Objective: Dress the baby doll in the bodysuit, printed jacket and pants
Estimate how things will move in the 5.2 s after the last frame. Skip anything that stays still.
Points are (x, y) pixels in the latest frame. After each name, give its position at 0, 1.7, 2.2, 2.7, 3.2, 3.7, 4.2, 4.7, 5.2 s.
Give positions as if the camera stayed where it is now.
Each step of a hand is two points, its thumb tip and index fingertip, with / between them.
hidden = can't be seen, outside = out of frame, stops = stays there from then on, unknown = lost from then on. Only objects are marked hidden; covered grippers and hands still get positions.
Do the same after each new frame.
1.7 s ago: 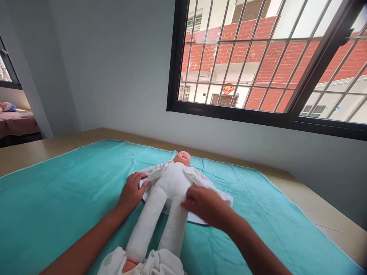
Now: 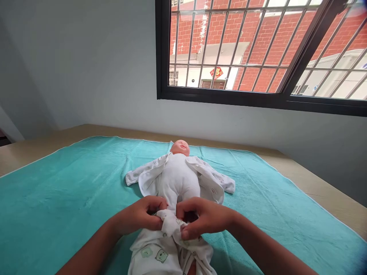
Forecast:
white printed baby pants: (169, 248) (190, 236) (182, 228) (175, 220) (172, 213) (178, 218) (181, 203) (182, 190) (181, 192)
left hand: (164, 228)/(159, 221) (171, 242)/(169, 242) unknown
right hand: (184, 238)/(184, 226) (190, 220)/(185, 216) (170, 152)/(171, 156) (185, 231)/(181, 214) (199, 207)/(193, 187) (200, 206)/(194, 177) (200, 185)/(195, 176) (197, 172)/(199, 177) (201, 174)/(200, 178)

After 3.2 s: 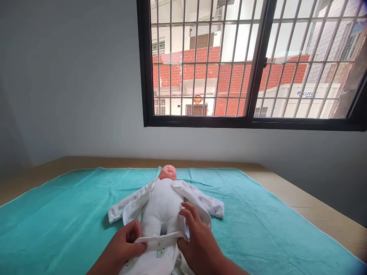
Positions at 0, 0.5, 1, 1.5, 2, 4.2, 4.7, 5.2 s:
white printed baby pants: (156, 257) (164, 263) (167, 241) (168, 224) stops
baby doll in white bodysuit: (165, 205) (165, 205) (165, 205) (165, 205) (165, 205) (166, 196) stops
left hand: (148, 243)/(135, 244) (147, 237)/(146, 211) (155, 209)/(155, 217) (160, 203)/(150, 215) (153, 206)/(146, 216) (151, 210)/(153, 211) (150, 221)/(155, 216) (155, 205)/(154, 204)
right hand: (187, 243)/(178, 218) (187, 241)/(179, 205) (186, 214)/(180, 205) (182, 199)/(186, 205) (186, 201)/(187, 205) unknown

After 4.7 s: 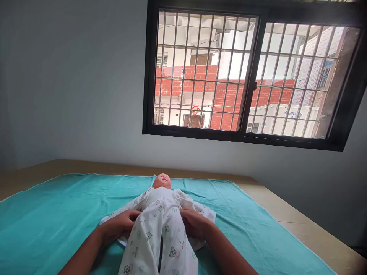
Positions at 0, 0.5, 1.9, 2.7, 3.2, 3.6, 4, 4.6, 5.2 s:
white printed baby pants: (159, 237) (160, 237) (164, 233) (166, 234) (164, 237) (162, 240) (162, 242) (163, 245) (162, 240)
left hand: (144, 230)/(148, 226) (149, 214)/(148, 214) (153, 217)/(151, 209) (156, 212)/(153, 198) unknown

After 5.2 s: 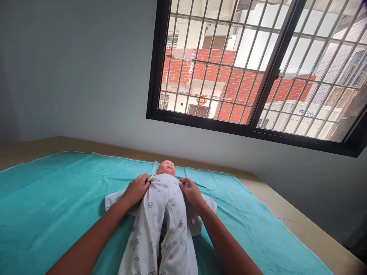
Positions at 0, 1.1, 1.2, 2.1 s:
left hand: (149, 181)/(147, 186) (148, 188)/(151, 184) stops
right hand: (180, 184)/(183, 187) (182, 193)/(181, 191) unknown

